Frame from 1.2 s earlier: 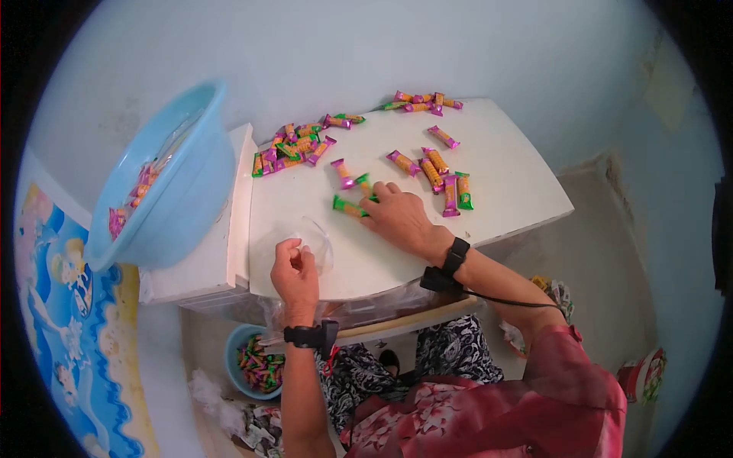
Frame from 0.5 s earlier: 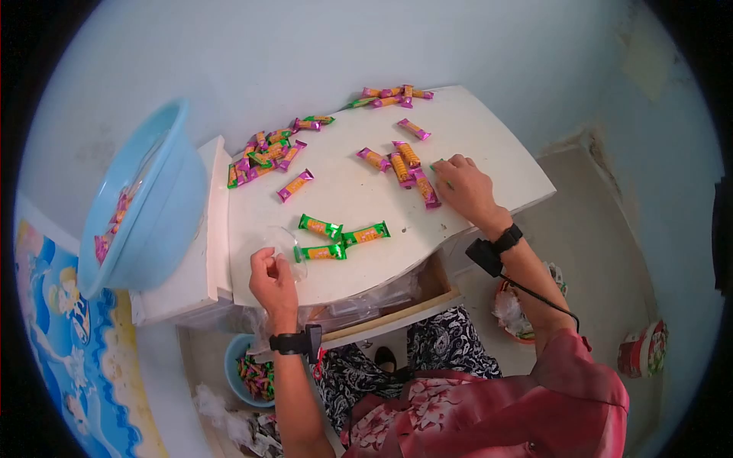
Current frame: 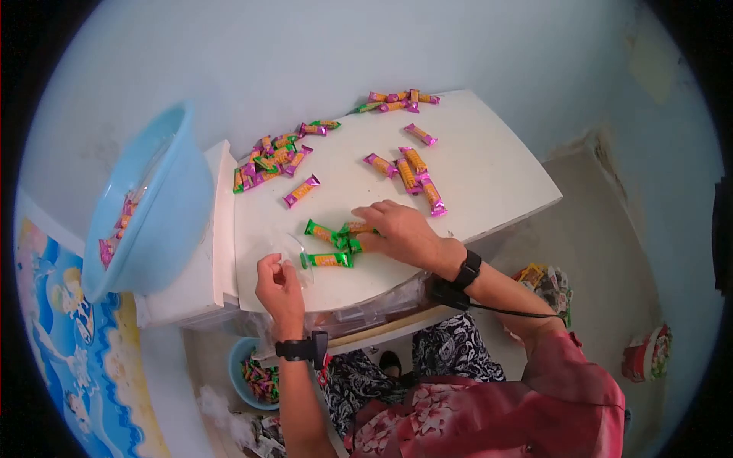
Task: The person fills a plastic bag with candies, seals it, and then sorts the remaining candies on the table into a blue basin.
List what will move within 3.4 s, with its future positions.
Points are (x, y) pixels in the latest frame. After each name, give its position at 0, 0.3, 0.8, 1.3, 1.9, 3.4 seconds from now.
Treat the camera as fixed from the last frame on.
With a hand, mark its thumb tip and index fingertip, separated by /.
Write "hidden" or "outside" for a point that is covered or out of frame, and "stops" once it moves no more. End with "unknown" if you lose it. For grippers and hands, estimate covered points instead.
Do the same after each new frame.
green wrapped candy: (369, 106) (369, 106) (363, 105) (358, 132) (353, 164) (353, 164)
right hand: (366, 237)/(359, 217) (390, 193)/(375, 173) (375, 121)/(370, 119) (367, 117)/(364, 116) (330, 125)/(328, 121) (291, 155)/(294, 151)

